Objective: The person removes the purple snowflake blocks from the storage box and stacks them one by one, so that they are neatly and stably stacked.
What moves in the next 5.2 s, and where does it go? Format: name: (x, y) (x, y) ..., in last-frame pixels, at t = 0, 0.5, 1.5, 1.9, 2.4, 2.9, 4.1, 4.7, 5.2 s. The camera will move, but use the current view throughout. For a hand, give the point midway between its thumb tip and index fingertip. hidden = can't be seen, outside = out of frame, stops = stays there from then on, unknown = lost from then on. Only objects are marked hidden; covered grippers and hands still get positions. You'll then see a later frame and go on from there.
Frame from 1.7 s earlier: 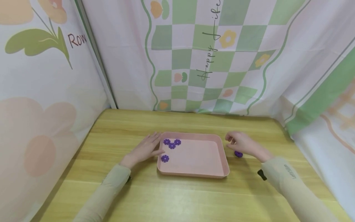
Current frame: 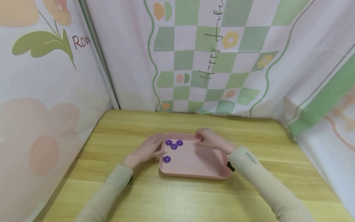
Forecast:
right hand: (203, 141) (197, 141) (190, 143) (188, 145) (188, 145) (186, 145) (188, 146) stops

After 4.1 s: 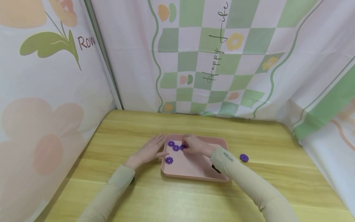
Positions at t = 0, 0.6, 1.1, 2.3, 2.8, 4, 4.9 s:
purple snowflake block: (183, 147) (183, 148) (184, 149) (188, 151) (194, 148) (216, 144) (229, 145)
right hand: (190, 148) (190, 149) (191, 150) (197, 151) (202, 150) (223, 146) (238, 147)

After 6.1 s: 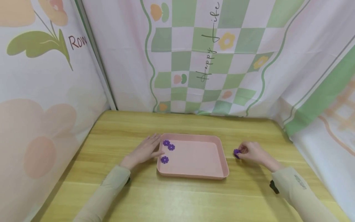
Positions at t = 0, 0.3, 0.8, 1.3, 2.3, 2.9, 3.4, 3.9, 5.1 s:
right hand: (245, 154) (246, 155) (245, 155) (246, 154) (227, 142) (212, 141) (205, 143) (201, 143) (185, 147)

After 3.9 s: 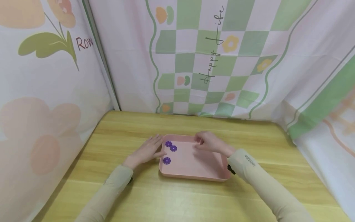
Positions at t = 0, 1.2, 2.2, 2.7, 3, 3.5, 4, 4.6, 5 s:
purple snowflake block: (174, 148) (174, 148) (173, 148) (173, 148) (174, 148) (174, 149) (177, 149) (184, 147) (191, 146)
right hand: (203, 144) (187, 148) (181, 148) (181, 148) (181, 148) (182, 150) (184, 150) (191, 148) (198, 147)

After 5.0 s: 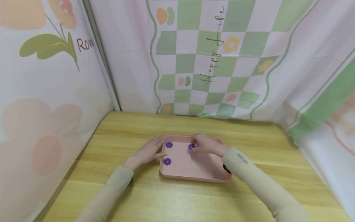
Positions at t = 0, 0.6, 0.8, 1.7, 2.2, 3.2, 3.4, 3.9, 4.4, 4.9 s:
purple snowflake block: (191, 147) (202, 147) (207, 146) (225, 146) (233, 150) (240, 156) stops
right hand: (199, 148) (209, 148) (214, 148) (233, 147) (242, 151) (249, 158) (249, 159) (250, 156) (244, 151) (235, 146)

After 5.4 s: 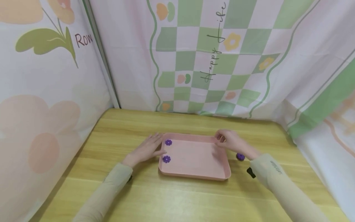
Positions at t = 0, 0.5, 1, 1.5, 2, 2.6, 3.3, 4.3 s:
right hand: (223, 142) (211, 143) (202, 146) (194, 150) (186, 153) (179, 157) (175, 158) (175, 159)

